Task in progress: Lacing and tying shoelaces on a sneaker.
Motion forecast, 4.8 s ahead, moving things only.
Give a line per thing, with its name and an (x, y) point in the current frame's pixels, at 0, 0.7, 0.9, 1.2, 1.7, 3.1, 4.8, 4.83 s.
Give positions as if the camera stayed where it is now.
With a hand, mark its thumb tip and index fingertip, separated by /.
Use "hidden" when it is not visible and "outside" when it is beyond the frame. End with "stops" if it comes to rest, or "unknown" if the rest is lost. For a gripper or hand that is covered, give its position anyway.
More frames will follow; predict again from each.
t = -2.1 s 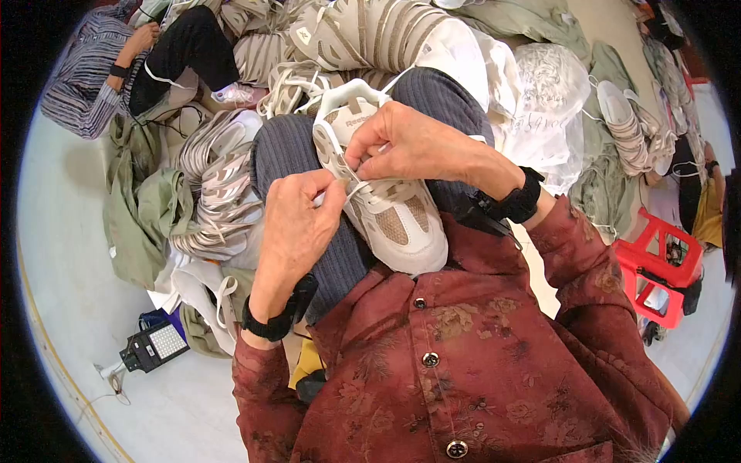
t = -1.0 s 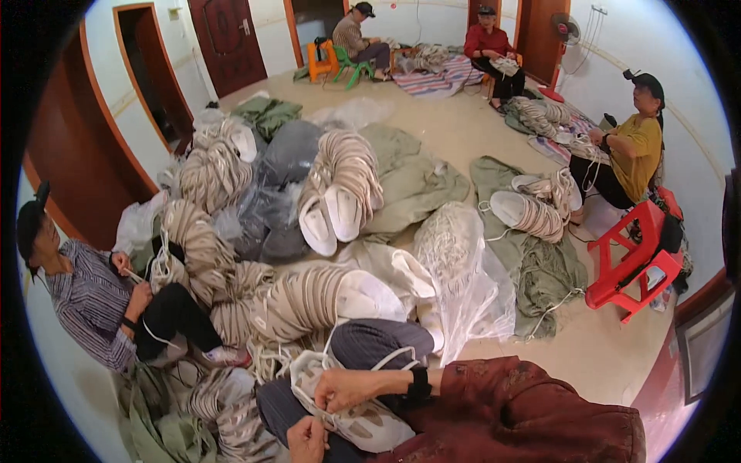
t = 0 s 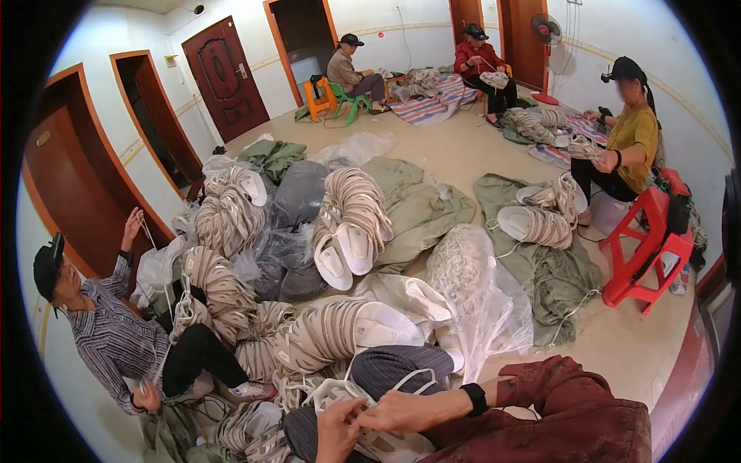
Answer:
white flat shoelace: (368, 433) (366, 416) (368, 414) (363, 419) (364, 421) (370, 421) (367, 427) (366, 427)
beige and white sneaker upper: (376, 438) (366, 424) stops
left hand: (357, 410)/(357, 397) (320, 410)/(322, 410) (263, 449)/(260, 443) (305, 459)/(309, 460) (302, 454)/(308, 462) stops
right hand: (382, 429)/(370, 422) (400, 377)/(396, 371) (426, 340)/(430, 337) (378, 378)/(379, 372) (374, 397)/(375, 394) stops

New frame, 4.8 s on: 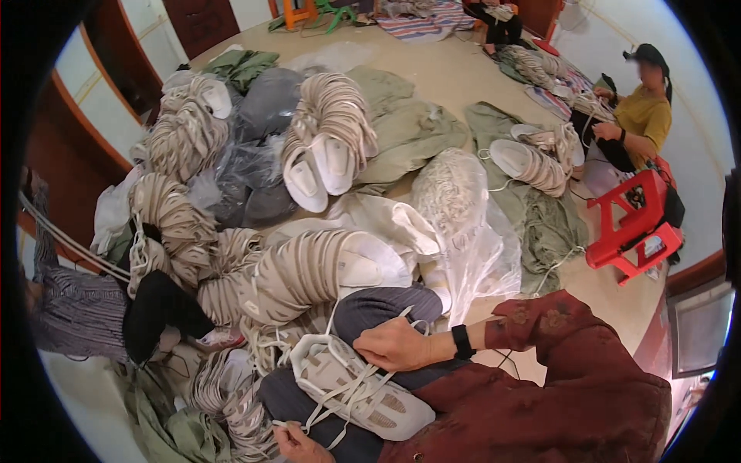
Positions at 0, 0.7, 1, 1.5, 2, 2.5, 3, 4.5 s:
left hand: (287, 428)/(295, 436) (293, 422)/(300, 426) (298, 417)/(305, 422) (299, 414)/(306, 422) (300, 413)/(305, 424) (298, 412)/(304, 421) (301, 414)/(307, 422) (342, 413)/(341, 417)
right hand: (364, 357)/(362, 352) (368, 347)/(365, 343) (374, 341)/(367, 340) (375, 339)/(369, 338) (373, 339)/(368, 338) (370, 341)/(367, 339) (373, 345)/(372, 344) (387, 392)/(386, 379)

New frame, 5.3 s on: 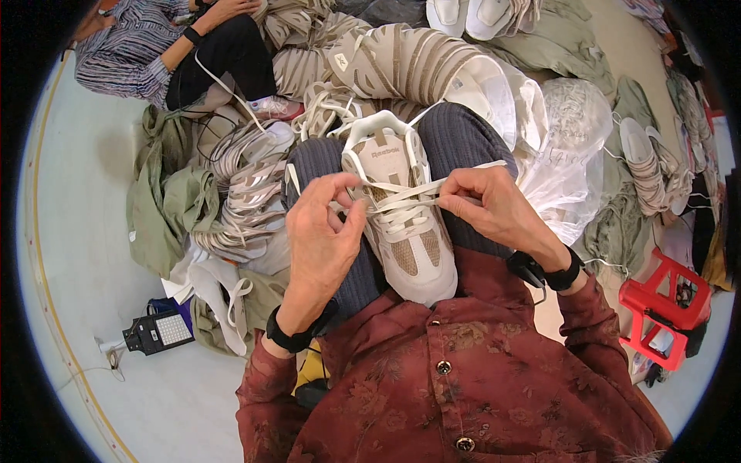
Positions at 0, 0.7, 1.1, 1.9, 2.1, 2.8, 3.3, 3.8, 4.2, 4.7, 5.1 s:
white flat shoelace: (397, 199) (393, 198) (387, 198) (399, 204) (386, 212) (373, 180) (363, 200) (395, 193) (398, 194) (397, 198) (394, 199)
beige and white sneaker upper: (399, 208) (399, 208) (399, 208) (408, 205) (395, 222) (393, 206) (400, 214) stops
left hand: (363, 203)/(359, 191) (278, 165)/(276, 163) (194, 196)/(191, 195) (356, 216)/(355, 196) (357, 219)/(356, 214) (341, 178)/(325, 188) (325, 208)/(320, 221) (361, 228)/(357, 224) (374, 208)/(364, 210) (372, 199)/(363, 174) (356, 204)/(349, 195)
right hand: (447, 199)/(453, 202) (446, 197)/(453, 198) (438, 199)/(440, 194) (422, 189)/(416, 183) (401, 194)/(398, 187) (385, 165)/(381, 161) (377, 200)/(381, 184) (551, 91)/(546, 86) (601, 82)/(602, 79) (605, 107)/(607, 104) (461, 192)/(447, 180)

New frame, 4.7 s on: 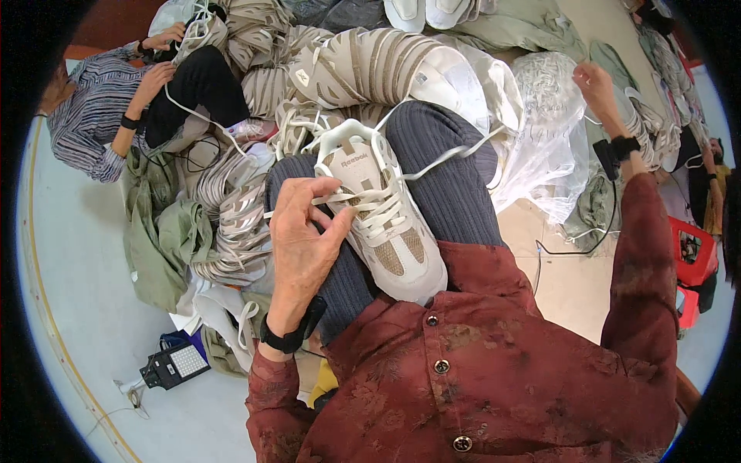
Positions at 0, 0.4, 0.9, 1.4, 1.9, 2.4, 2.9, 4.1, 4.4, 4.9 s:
white flat shoelace: (376, 203) (369, 206) (361, 209) (369, 206) (363, 206) (389, 222) (432, 175) (468, 198) (456, 181) (363, 188)
left hand: (347, 210)/(335, 187) (334, 217)/(327, 209) (303, 209)/(310, 226) (296, 217)/(302, 235) (310, 198)/(315, 222) (313, 165)/(322, 189) (366, 199)/(346, 186) (324, 140)/(336, 135) (309, 47)/(318, 36) (137, 222)/(130, 201)
right hand: (575, 73)/(576, 70) (433, 188)/(418, 179) (384, 185)/(387, 180) (399, 171)/(403, 169) (370, 194)/(358, 175) (360, 186)/(352, 187) (599, 110)/(585, 94) (617, 230)/(616, 230) (600, 214)/(599, 212) (502, 160)/(499, 159)

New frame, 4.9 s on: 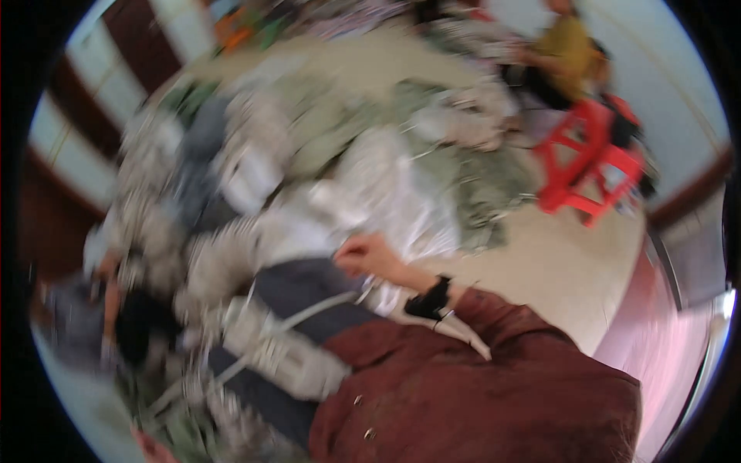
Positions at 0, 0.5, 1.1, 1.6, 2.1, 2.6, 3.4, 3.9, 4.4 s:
white flat shoelace: (272, 338) (286, 348) (267, 351) (237, 357) (232, 333) (234, 340) (285, 339) (271, 346) (266, 344)
left hand: (147, 416)/(136, 403) outside (209, 414)/(203, 402) (260, 342)/(269, 341) (187, 354)/(198, 343) (174, 382)/(178, 370) outside (247, 359)/(256, 363) (241, 364)/(237, 359)
right hand: (338, 260)/(338, 260) (276, 315)/(274, 314) (259, 329)/(259, 326) (244, 353)/(240, 353) (259, 376)/(224, 352) (270, 299)/(279, 312) (325, 262)/(322, 264) (285, 330)/(289, 323) (288, 326)/(293, 323)

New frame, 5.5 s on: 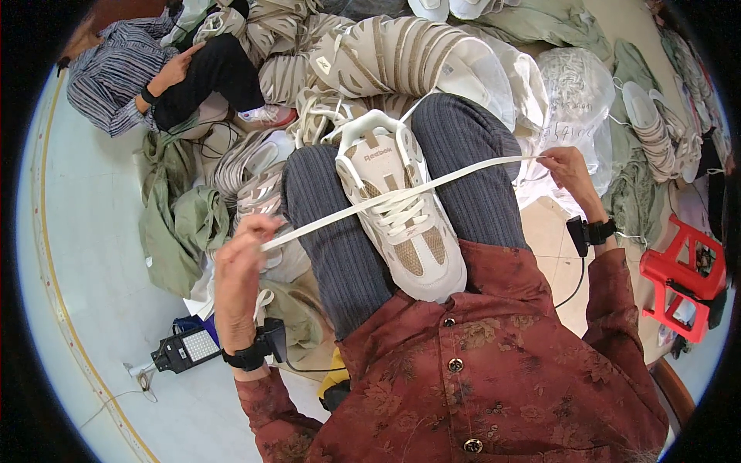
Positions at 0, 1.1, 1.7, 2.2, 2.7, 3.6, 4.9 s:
white flat shoelace: (397, 201) (396, 208) (396, 205) (396, 202) (398, 209) (392, 217) (420, 197)
left hand: (262, 251)/(260, 263) (145, 365)/(146, 356) (212, 266)/(211, 274) (317, 203)/(331, 200) (362, 218)/(369, 238) (361, 207)/(355, 222) (393, 171)/(393, 162)
right hand: (541, 159)/(542, 165) (659, 148)/(656, 143) (442, 171)/(436, 167) (436, 171)/(428, 170) (413, 173)/(410, 167) (381, 194)/(377, 189) (491, 180)/(496, 178)

